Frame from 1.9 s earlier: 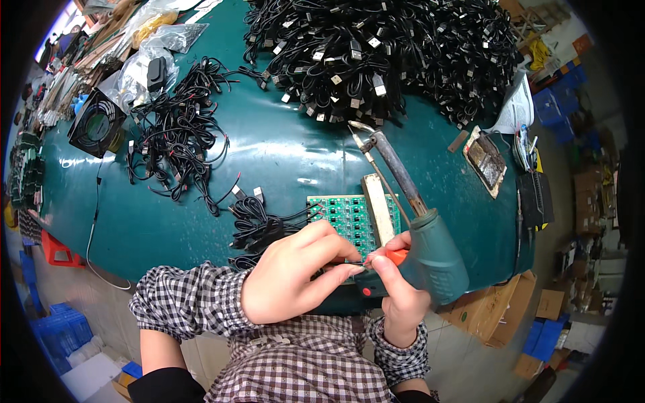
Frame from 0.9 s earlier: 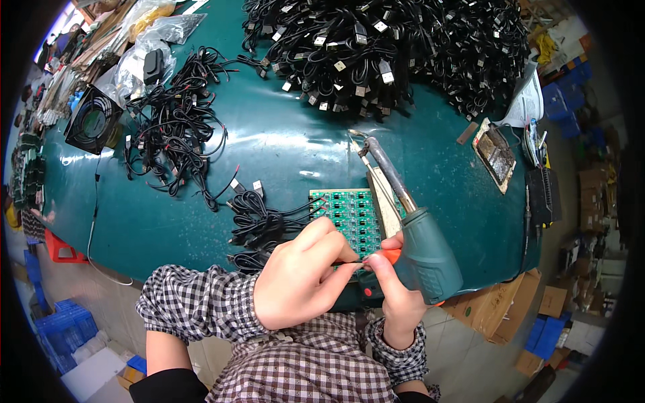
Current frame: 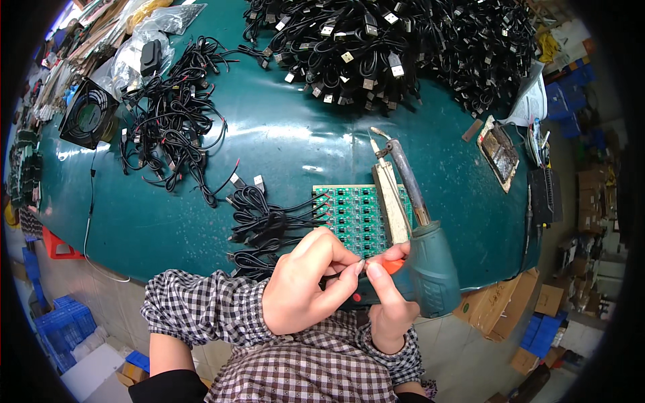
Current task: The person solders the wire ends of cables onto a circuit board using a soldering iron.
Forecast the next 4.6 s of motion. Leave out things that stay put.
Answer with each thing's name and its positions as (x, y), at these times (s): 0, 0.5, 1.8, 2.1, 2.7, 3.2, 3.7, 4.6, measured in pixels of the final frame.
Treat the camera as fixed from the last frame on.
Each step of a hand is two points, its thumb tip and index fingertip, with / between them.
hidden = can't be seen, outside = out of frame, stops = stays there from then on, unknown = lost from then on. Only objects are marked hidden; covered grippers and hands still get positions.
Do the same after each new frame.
green soldering gun: (429, 252) (430, 244) (446, 263) (438, 272) (432, 270) (435, 270) (432, 270) (424, 270)
black USB cable: (335, 276) (339, 278) (271, 174) (271, 174) (276, 170) (273, 173) (271, 174) hidden
left hand: (357, 271)/(350, 261) (349, 280)/(350, 271) (344, 192)/(338, 187) stops
right hand: (366, 269)/(392, 243) (372, 270)/(394, 242) (433, 282)/(425, 262) (422, 291)/(416, 279) (414, 289)/(408, 288) (416, 289)/(411, 282) (414, 289)/(408, 281) (404, 289)/(401, 290)

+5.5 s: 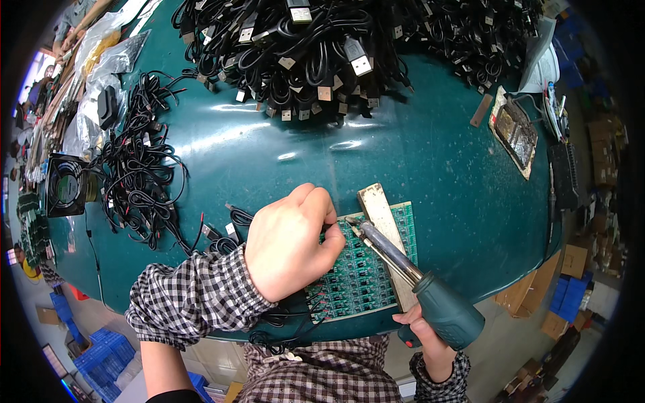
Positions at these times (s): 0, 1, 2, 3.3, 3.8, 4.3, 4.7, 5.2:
green soldering gun: (434, 293) (442, 299) (431, 302) (429, 302) (426, 300) (433, 303) (460, 299) (485, 282)
black USB cable: (243, 217) (240, 224) (241, 213) (243, 205) (242, 204) (243, 204) (243, 203) (243, 221)
left hand: (329, 227)/(321, 220) (331, 232)/(322, 227) (328, 232)/(321, 222) (329, 231)/(321, 221) (329, 230)/(321, 223) (328, 231)/(320, 223) (330, 229)/(323, 222) (172, 188)/(165, 173)
right hand: (414, 320)/(413, 305) (423, 326)/(417, 311) (409, 327)/(407, 325) (409, 325)/(406, 320) (405, 325)/(404, 320) (413, 327)/(410, 320) (439, 325)/(427, 308) (482, 298)/(468, 276)

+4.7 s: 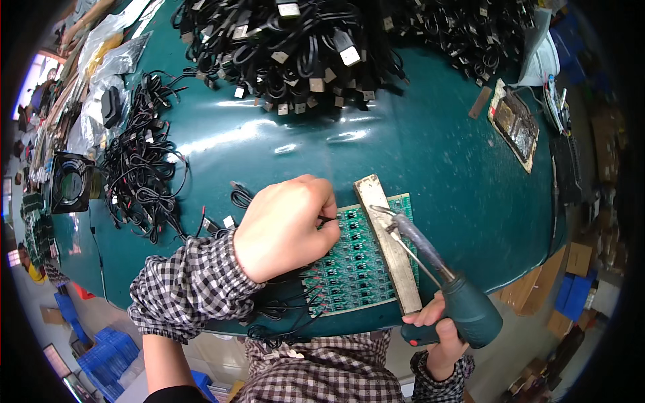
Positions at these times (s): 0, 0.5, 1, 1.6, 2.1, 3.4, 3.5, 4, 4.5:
green soldering gun: (460, 295) (486, 278) (482, 291) (460, 268) (442, 283) (466, 295) (464, 296) (447, 303) (439, 301)
black USB cable: (242, 196) (232, 217) stops
black USB cable: hidden (170, 171) (173, 182) (356, 308) (381, 296) (323, 227) stops
left hand: (327, 222)/(320, 215) (173, 183)/(167, 168) (178, 179)/(165, 177) (353, 316)/(354, 311) (359, 319)/(366, 304) (329, 228)/(325, 221) stops
right hand: (438, 321)/(426, 305) (483, 294)/(469, 272) (471, 316)/(459, 282) (390, 304)/(420, 263) (401, 296)/(412, 267) (438, 321)/(437, 299) (439, 322)/(433, 301) (425, 328)/(419, 310) (415, 325)/(412, 317)

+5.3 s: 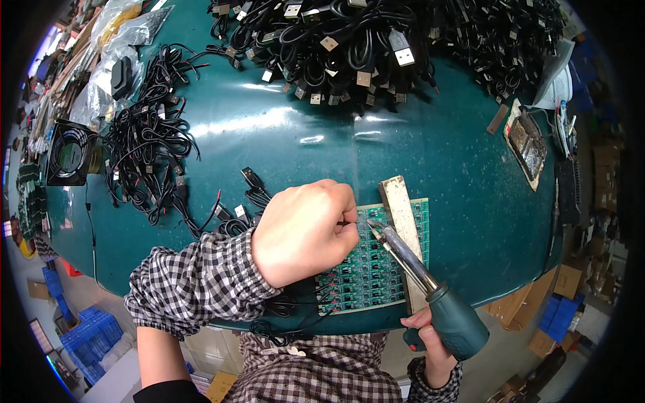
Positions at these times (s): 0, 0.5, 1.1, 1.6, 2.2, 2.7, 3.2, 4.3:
green soldering gun: (446, 304) (454, 304) (454, 310) (449, 312) (441, 311) (439, 310) (443, 312) (479, 294)
black USB cable: (345, 223) (343, 223) (241, 230) (240, 230) (240, 231) (241, 231) (240, 232) (263, 234)
left hand: (345, 227)/(341, 219) (346, 227)/(340, 219) (348, 233)/(339, 228) (348, 233)/(340, 227) (349, 232)/(341, 229) (349, 231)/(341, 229) (349, 232)/(341, 230) (199, 145)/(195, 137)
right hand: (421, 328)/(418, 318) (428, 326)/(424, 309) (437, 330)/(424, 308) (429, 332)/(417, 317) (418, 331)/(414, 325) (417, 330)/(413, 324) (421, 330)/(416, 324) (466, 313)/(453, 292)

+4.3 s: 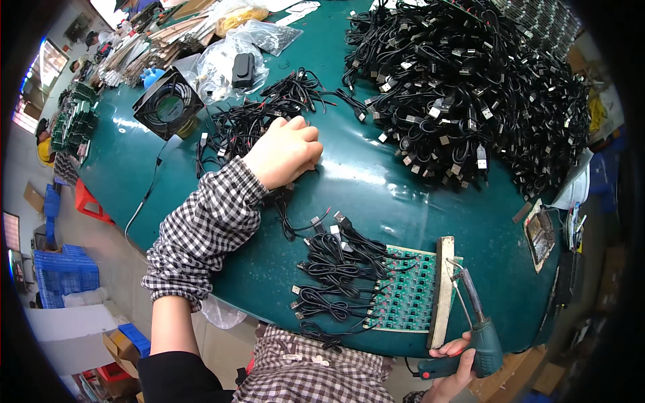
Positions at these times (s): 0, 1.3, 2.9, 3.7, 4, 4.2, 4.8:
green soldering gun: (483, 335) (487, 310) (474, 318) (474, 339) (474, 340) (502, 344) (533, 330)
black USB cable: (302, 169) (410, 322) (404, 322) (404, 259) (405, 255) (405, 257) (399, 256)
left hand: (308, 165)/(309, 157) (427, 327)/(428, 321) (417, 326)/(421, 320) (407, 268)/(409, 261) (406, 267)/(404, 261) (407, 266)/(404, 262) (402, 265)/(397, 263)
right hand: (471, 348)/(463, 333) (442, 324)/(464, 306) (421, 330)/(450, 311) (435, 348)/(453, 335) (449, 350)/(452, 341) (489, 356)/(487, 337) (522, 335)/(525, 321)

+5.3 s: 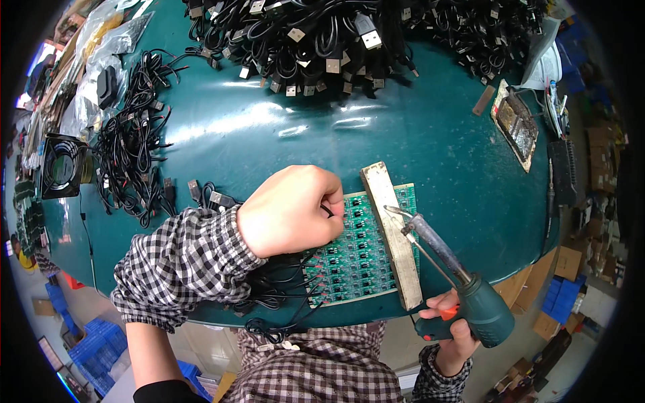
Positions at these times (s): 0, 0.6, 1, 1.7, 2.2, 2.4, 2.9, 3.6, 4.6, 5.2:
green soldering gun: (475, 295) (452, 299) (440, 300) (431, 299) (430, 298) (436, 298) (448, 295) (470, 250) (467, 287) (443, 308)
black USB cable: (328, 210) (329, 210) (330, 210) (328, 210) (328, 210) (327, 210) (327, 210) hidden (241, 218) (240, 214)
right hand: (461, 325)/(451, 287) (423, 327)/(430, 297) (405, 328)/(420, 298) (392, 328)/(402, 313) (394, 327)/(405, 311) (393, 329)/(404, 313) (420, 327)/(421, 298) (464, 281)/(453, 259) (459, 307)/(446, 282) (419, 329)/(416, 317)

